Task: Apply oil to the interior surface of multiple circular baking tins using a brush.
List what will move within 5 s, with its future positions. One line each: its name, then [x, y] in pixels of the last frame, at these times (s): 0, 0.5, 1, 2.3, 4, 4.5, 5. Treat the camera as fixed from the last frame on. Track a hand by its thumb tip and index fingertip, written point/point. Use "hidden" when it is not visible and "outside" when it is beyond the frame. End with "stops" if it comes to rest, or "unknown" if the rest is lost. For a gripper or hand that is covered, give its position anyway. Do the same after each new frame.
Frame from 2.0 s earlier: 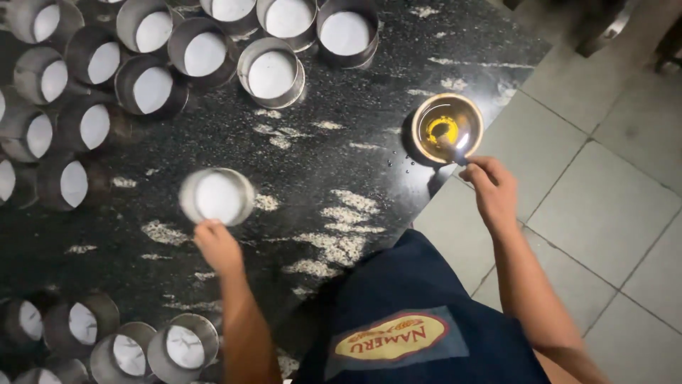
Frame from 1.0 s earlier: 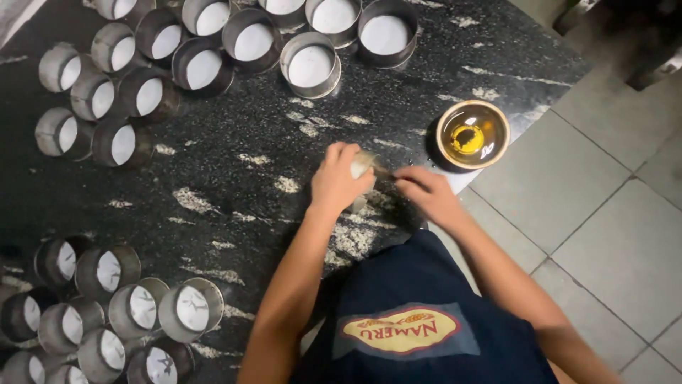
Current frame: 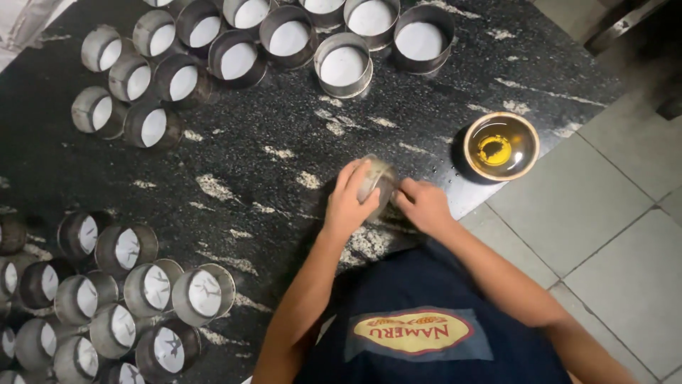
oil brush: [392, 191] [386, 202] [381, 207] [378, 208] hidden hidden [457, 166]
round silver baking tin: [374, 188] [368, 200] [366, 198] [361, 206] [188, 256] stops
round silver baking tin: [132, 79] [132, 79] [132, 79] [132, 79] [132, 79] [138, 104] [201, 110]
round silver baking tin: [96, 111] [96, 111] [96, 111] [96, 111] [96, 111] [97, 100] [159, 99]
round dark baking tin: [179, 79] [179, 79] [179, 79] [179, 79] [179, 79] [179, 79] [248, 89]
round silver baking tin: [104, 50] [104, 50] [104, 50] [104, 50] [104, 50] [122, 60] [180, 54]
round silver baking tin: [156, 34] [156, 34] [156, 34] [156, 34] [156, 34] [171, 60] [227, 53]
left hand: [379, 194]/[368, 167] [378, 192]/[366, 170] [370, 196]/[355, 170] [366, 205]/[352, 177] [147, 141]/[114, 140] [174, 76]/[147, 74] [233, 80]/[212, 78]
right hand: [396, 199]/[395, 195] [391, 213]/[388, 212] [390, 211]/[395, 211] [385, 218]/[384, 223] unknown

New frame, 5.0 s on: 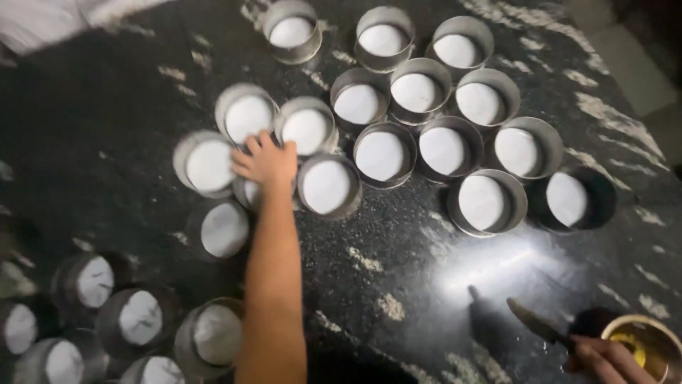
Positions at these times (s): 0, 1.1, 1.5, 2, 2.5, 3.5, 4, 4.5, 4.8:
oil brush: [541, 326] [612, 369] [614, 372] [623, 381] [536, 375] [472, 367] outside [476, 383] [471, 360]
round dark baking tin: [221, 227] [135, 309] [365, 383] outside outside outside outside outside outside
round silver baking tin: [256, 188] [284, 268] stops
round silver baking tin: [206, 163] [208, 250] stops
round dark baking tin: [329, 186] [357, 253] stops
round silver baking tin: [247, 113] [246, 187] stops
round silver baking tin: [306, 126] [317, 189] stops
left hand: [290, 143]/[263, 131] [94, 329]/[79, 334] [307, 343]/[288, 335] [448, 360]/[422, 328] [492, 352]/[463, 318] outside/[463, 346] [468, 383]/[457, 339] outside/[447, 343] outside/[462, 358]
right hand: [632, 346]/[625, 338] outside outside/[624, 383] outside outside outside/[469, 376] outside outside [484, 372]/[480, 369]

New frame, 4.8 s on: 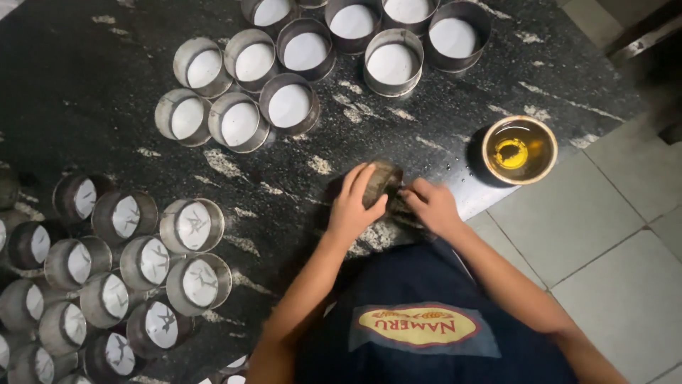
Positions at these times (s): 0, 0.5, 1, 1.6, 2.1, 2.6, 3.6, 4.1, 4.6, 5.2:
oil brush: [399, 192] [389, 210] [455, 184] [456, 191] [468, 197] [498, 170] [521, 165] [516, 177] [418, 193] [402, 194]
round dark baking tin: [382, 187] [370, 197] [276, 246] [230, 253] [193, 240] [175, 243] stops
round silver baking tin: [239, 122] [239, 122] [239, 122] [239, 122] [239, 122] [239, 122] [335, 187] [391, 178] [408, 173] [386, 192]
round silver baking tin: [199, 283] [199, 283] [183, 294] [175, 301] [147, 285] [142, 288] stops
left hand: [385, 200]/[373, 171] [379, 199]/[363, 173] [253, 252]/[224, 241] [205, 257]/[174, 254] [166, 235]/[138, 231] [223, 158]/[243, 163] [317, 200]/[319, 213] [391, 170]/[380, 146] [418, 170]/[407, 146] [391, 193]/[374, 166]
right hand: [408, 197]/[407, 199] [400, 211]/[396, 216] [481, 189]/[477, 186] [476, 208]/[477, 204] [494, 214]/[490, 206] [522, 174]/[519, 170] [539, 183]/[535, 179] [534, 194]/[531, 190] [424, 191]/[423, 187] [406, 207]/[408, 205]

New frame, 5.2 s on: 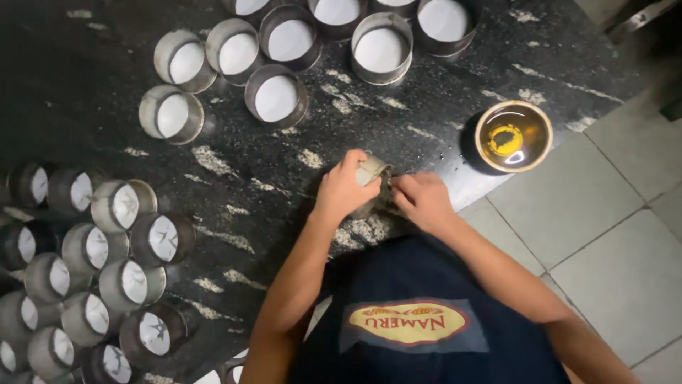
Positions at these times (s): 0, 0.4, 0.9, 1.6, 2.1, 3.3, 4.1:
oil brush: [389, 183] [388, 194] [389, 179] [390, 197] [384, 192] [421, 188] [513, 150]
round silver baking tin: [371, 182] [369, 175] [365, 178] [364, 188] [363, 185] [162, 308] [211, 277]
round silver baking tin: [170, 114] [170, 114] [170, 114] [170, 114] [170, 114] [170, 114] [249, 175]
left hand: [377, 182]/[359, 156] [373, 190]/[357, 158] [374, 189]/[363, 160] [375, 188]/[366, 170] [376, 189]/[361, 162] [200, 244]/[185, 240] [245, 200]/[242, 202]
right hand: [393, 196]/[395, 194] [396, 195]/[397, 195] [393, 191]/[394, 191] [396, 202]/[397, 201] [392, 205]/[388, 207] [455, 189]/[448, 192] [529, 168]/[528, 165]

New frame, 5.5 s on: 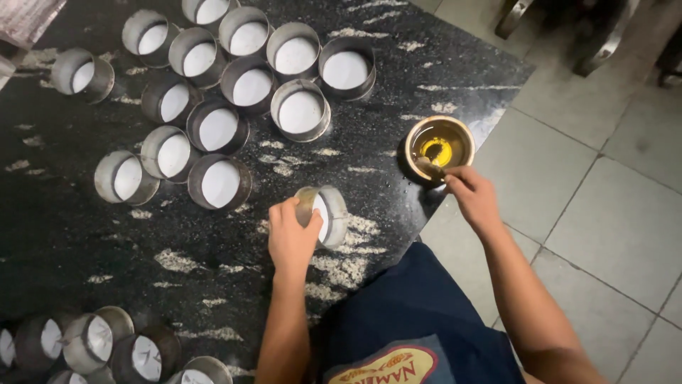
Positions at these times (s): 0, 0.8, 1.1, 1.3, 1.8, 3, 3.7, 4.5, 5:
oil brush: [434, 170] [442, 168] [385, 205] [355, 218] [352, 217] [332, 222] [325, 229] [323, 244] [349, 226]
round silver baking tin: [322, 217] [324, 219] [324, 216] [330, 218] [322, 232] [298, 233] [288, 229] [260, 261] [219, 345]
left hand: [318, 213]/[297, 199] [328, 215]/[307, 195] [340, 209]/[317, 193] [345, 214]/[326, 197] [339, 233]/[313, 217] [316, 226]/[293, 215] [304, 224]/[281, 211] [269, 280]/[242, 272] [237, 338]/[199, 347]
right hand: [449, 179]/[447, 175] [459, 189]/[457, 183] [409, 210]/[404, 208] [359, 227]/[361, 220] [362, 223]/[360, 224] [339, 226]/[338, 222] [329, 234]/[334, 231] [341, 228]/[337, 233] [370, 214]/[368, 217]

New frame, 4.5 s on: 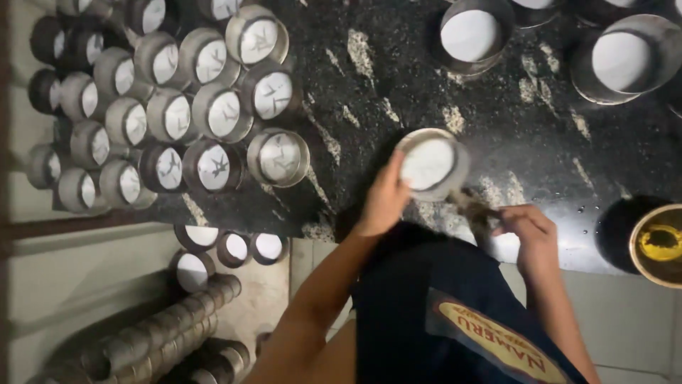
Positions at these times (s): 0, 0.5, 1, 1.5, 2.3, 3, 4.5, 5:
oil brush: [476, 209] [513, 224] [520, 233] [548, 240] [676, 259] outside [552, 192] [537, 193]
round silver baking tin: [430, 164] [326, 175] [339, 137] [342, 128] [330, 149] stops
round dark baking tin: [475, 34] [475, 34] [475, 34] [475, 34] [475, 34] [492, 112] [655, 168] [618, 178]
left hand: [407, 180]/[398, 151] [333, 184]/[308, 158] [317, 133]/[309, 126] [303, 124]/[302, 123] [412, 63]/[411, 81] [424, 126]/[419, 141] [550, 179]/[572, 143] [547, 180]/[558, 142]
right hand: [511, 219]/[500, 217] [550, 240]/[541, 238] [554, 250]/[547, 246] [581, 264]/[572, 259] [678, 293]/[675, 286] outside [558, 199]/[552, 194] [537, 206]/[530, 205]

